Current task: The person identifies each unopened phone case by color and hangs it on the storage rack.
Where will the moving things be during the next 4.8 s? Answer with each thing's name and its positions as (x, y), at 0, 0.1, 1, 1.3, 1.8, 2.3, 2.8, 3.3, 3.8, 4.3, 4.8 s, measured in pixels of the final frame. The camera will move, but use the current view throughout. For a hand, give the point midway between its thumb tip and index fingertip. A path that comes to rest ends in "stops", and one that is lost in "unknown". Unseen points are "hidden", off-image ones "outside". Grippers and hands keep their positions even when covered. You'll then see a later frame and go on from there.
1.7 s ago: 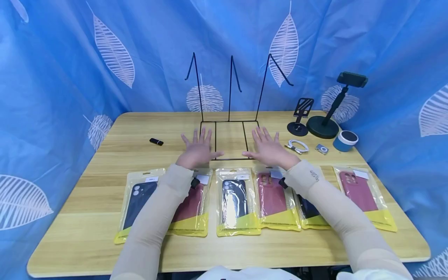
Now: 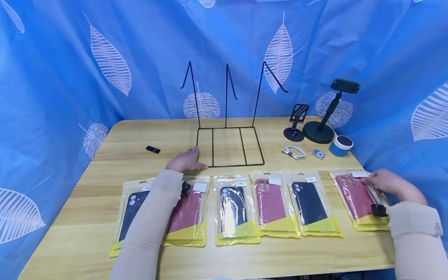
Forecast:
pink phone case in yellow packet: hidden hidden (285, 116) (282, 112) (277, 107) (271, 97) (267, 91) (265, 89) (264, 86) stops

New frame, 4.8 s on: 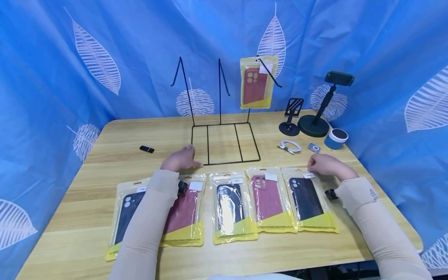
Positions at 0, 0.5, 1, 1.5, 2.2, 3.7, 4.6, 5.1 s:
black phone case in yellow packet: (308, 199) (308, 200) (308, 188) (301, 169) (283, 116) (264, 96) (259, 87) (260, 83)
right hand: (311, 170) (314, 173) (319, 155) (318, 139) (309, 88) (283, 66) (278, 60) (290, 66)

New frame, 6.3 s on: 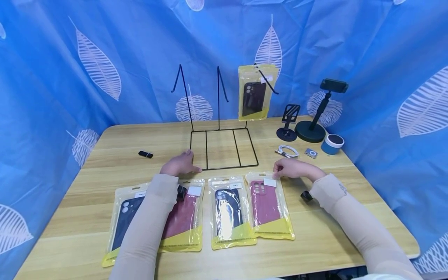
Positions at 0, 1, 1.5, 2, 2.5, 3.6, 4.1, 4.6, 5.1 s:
pink phone case in yellow packet: (267, 205) (276, 127) (273, 119) (268, 111) (263, 102) stops
right hand: (276, 175) (299, 99) (295, 89) (287, 83) (281, 73) (267, 139) (252, 157) stops

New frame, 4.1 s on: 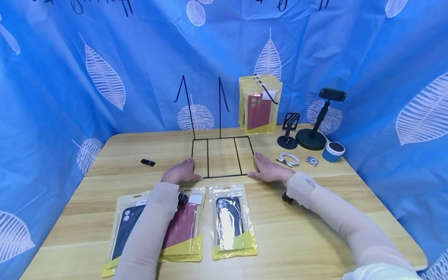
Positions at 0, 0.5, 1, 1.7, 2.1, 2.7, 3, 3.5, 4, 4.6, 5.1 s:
black phone case in yellow packet: (231, 221) (231, 221) (231, 221) (231, 221) (231, 221) (231, 207) (234, 164) (229, 141) (228, 130) (225, 113) (224, 107)

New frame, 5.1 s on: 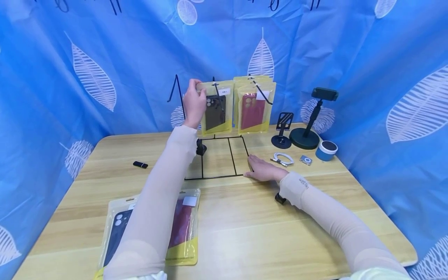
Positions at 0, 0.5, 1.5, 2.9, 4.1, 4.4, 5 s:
pink phone case in yellow packet: (181, 226) (181, 226) (181, 226) (195, 203) (224, 139) (223, 134) (219, 116)
left hand: (203, 83) (202, 80) (170, 183) (180, 169) (201, 111) (202, 107) (201, 92)

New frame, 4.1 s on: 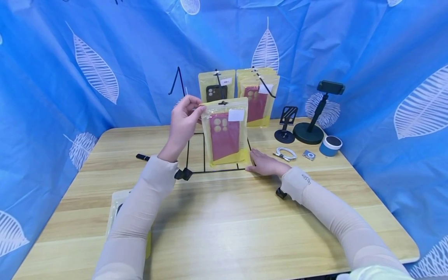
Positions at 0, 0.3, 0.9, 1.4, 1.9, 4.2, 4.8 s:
pink phone case in yellow packet: (226, 133) (225, 128) (221, 110) (220, 104) (220, 101) (219, 97) (219, 97)
black phone case in yellow packet: (119, 212) (119, 212) (119, 212) (119, 212) (119, 212) (129, 227) (142, 218)
left hand: (203, 105) (204, 101) (203, 85) (203, 80) (203, 77) (112, 199) (137, 180)

